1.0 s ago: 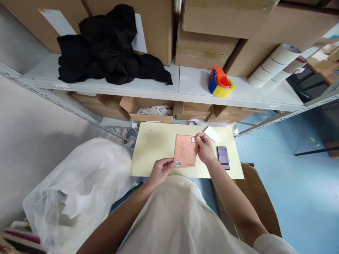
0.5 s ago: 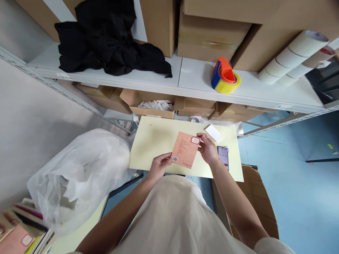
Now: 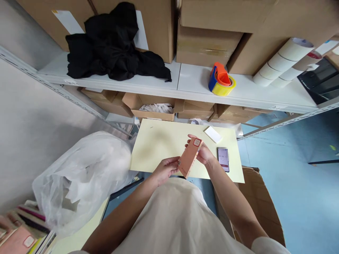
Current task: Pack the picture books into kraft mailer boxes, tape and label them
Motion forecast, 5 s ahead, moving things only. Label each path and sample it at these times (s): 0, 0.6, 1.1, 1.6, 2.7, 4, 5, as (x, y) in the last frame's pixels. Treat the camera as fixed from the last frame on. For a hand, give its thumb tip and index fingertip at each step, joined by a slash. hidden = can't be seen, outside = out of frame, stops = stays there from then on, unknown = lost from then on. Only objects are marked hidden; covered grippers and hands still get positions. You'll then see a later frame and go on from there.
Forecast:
small pink picture book: (190, 157) (183, 150) (184, 153) (180, 147) (166, 156) (148, 133) (148, 126)
left hand: (180, 164)/(182, 159) (169, 160)/(169, 159) (170, 162)/(173, 158) (164, 156)/(171, 155) (161, 166)/(164, 165) (141, 139)/(144, 136) (176, 118)/(178, 114)
right hand: (193, 144)/(191, 137) (198, 139)/(196, 139) (194, 144)/(193, 135) (193, 141)/(193, 139) (174, 147)/(174, 141) (154, 137)/(152, 138) (191, 120)/(192, 115)

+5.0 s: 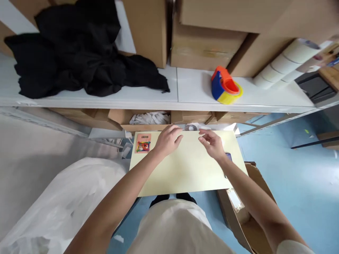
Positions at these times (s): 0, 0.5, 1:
left hand: (181, 136)/(183, 131) (229, 87)/(215, 87) (237, 99)/(227, 94)
right hand: (200, 137)/(199, 130) (235, 86)/(236, 86) unknown

